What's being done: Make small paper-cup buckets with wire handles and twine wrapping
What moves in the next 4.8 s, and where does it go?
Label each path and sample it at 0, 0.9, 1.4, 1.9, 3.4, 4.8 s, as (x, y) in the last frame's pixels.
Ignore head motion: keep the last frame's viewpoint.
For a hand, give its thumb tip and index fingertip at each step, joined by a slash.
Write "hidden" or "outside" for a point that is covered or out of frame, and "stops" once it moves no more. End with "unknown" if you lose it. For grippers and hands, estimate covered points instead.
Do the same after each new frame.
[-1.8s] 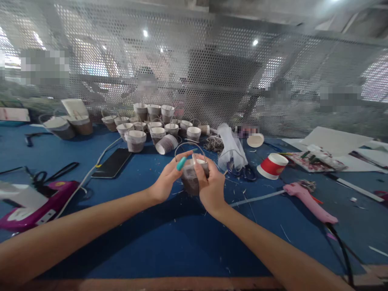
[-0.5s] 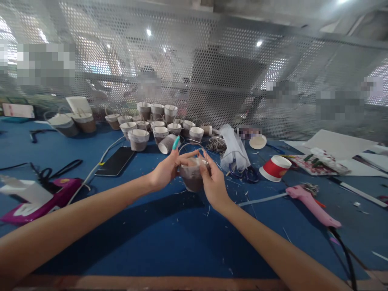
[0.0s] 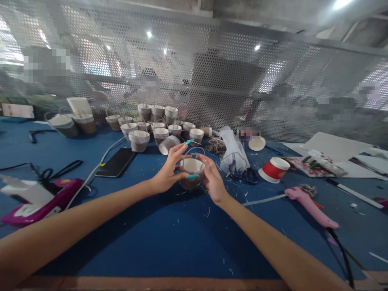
twine-wrapped paper-cup bucket with wire handle: (191, 174) (187, 172) (192, 165) (205, 176) (203, 175) (199, 174)
left hand: (190, 176)/(186, 145) (187, 167)/(184, 153) (189, 155)/(192, 151) (200, 164)/(204, 160) (202, 166)/(202, 159) (196, 159)/(199, 158)
right hand: (206, 162)/(199, 154) (225, 192)/(202, 191) unknown

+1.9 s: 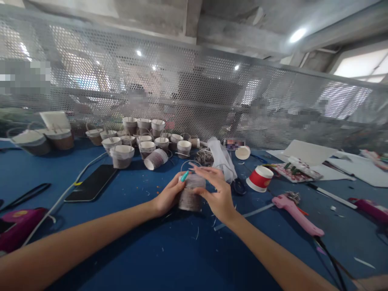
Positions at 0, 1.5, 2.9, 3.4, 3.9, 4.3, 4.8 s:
twine-wrapped paper-cup bucket with wire handle: (192, 192) (190, 192) (186, 191) (184, 191) (187, 189) (193, 186) (193, 181)
left hand: (186, 180)/(191, 174) (188, 181)/(189, 173) (182, 175)/(186, 173) (187, 176)/(186, 168) (184, 176)/(169, 162) (187, 179)/(189, 177) (190, 181)/(188, 187)
right hand: (192, 188)/(195, 171) (201, 179)/(208, 171) (187, 211)/(189, 174) (183, 207)/(199, 166) (187, 205)/(197, 168) (192, 200)/(202, 165) (195, 195)/(204, 167)

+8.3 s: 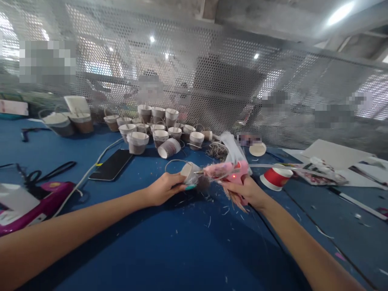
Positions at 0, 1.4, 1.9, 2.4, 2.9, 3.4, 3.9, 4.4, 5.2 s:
pink hot glue gun: (233, 172) (227, 181) (227, 181) (229, 179) (230, 178) (249, 168) (298, 206) (311, 223) (311, 223)
left hand: (187, 185)/(188, 186) (189, 192)/(192, 187) (189, 192)/(192, 187) (188, 189)/(185, 191) (188, 187)/(183, 190) (187, 184)/(184, 183) (184, 183)/(186, 165) stops
right hand: (219, 183)/(227, 189) (224, 193)/(226, 191) (222, 193)/(226, 193) (222, 190)/(226, 189) (223, 189)/(225, 189) (236, 178)/(239, 179) (288, 200)/(308, 206) (225, 181)/(226, 186) (230, 179)/(229, 186)

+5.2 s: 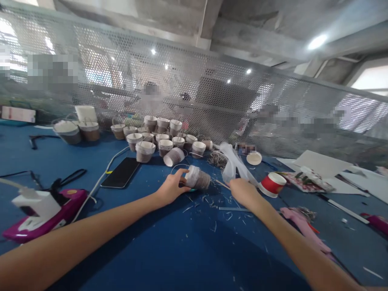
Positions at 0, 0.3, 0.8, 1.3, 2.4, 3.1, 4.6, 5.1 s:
twine-wrapped paper-cup bucket with wire handle: (198, 179) (198, 180) (201, 180) (202, 181) (202, 181) (202, 181) (204, 184) (204, 184)
thin wooden stick: (223, 185) (223, 185) (212, 181) (208, 187) (207, 184) (208, 185) stops
left hand: (189, 189)/(189, 173) (189, 189)/(189, 174) (190, 189)/(193, 178) (193, 189)/(194, 186) (192, 188)/(192, 188) (192, 189)/(192, 189) (194, 190)/(192, 194) (194, 190)/(193, 196)
right hand: (231, 187)/(230, 193) (224, 182)/(230, 192) (217, 183)/(215, 191) (211, 187)/(211, 196) (213, 186)/(214, 188) (214, 186)/(220, 192) (214, 186)/(221, 193) (216, 184)/(221, 197)

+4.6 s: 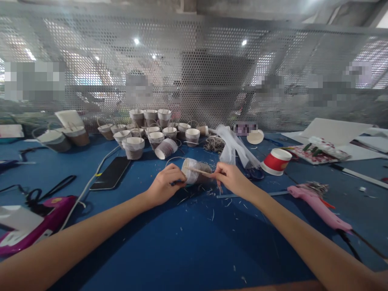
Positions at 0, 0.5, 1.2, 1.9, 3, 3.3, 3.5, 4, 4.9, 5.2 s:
thin wooden stick: (202, 172) (203, 172) (205, 171) (204, 163) (202, 173) (203, 173) (202, 173) (206, 172) (207, 167) (215, 152)
right hand: (208, 173)/(216, 179) (209, 170)/(217, 184) (207, 175)/(218, 176) (213, 161)/(220, 174) (208, 170)/(217, 184) (205, 178)/(214, 176) (206, 176)/(218, 179) (207, 170)/(218, 185) (211, 165)/(219, 178) (221, 154)/(226, 171)

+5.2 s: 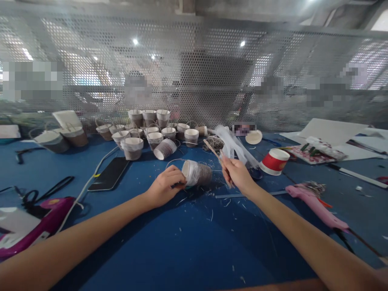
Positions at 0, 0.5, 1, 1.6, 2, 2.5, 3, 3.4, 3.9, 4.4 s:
thin wooden stick: (214, 153) (202, 175) (200, 173) (202, 174) (200, 172) (201, 172) (205, 171) (205, 172) (232, 146) (212, 156)
right hand: (219, 154)/(224, 171) (206, 175)/(214, 181) (206, 173)/(215, 185) (204, 174)/(216, 185) (205, 173)/(216, 184) (204, 177)/(216, 181) (206, 172)/(216, 178) (207, 174)/(218, 179) (232, 148)/(233, 166) (205, 186)/(215, 173)

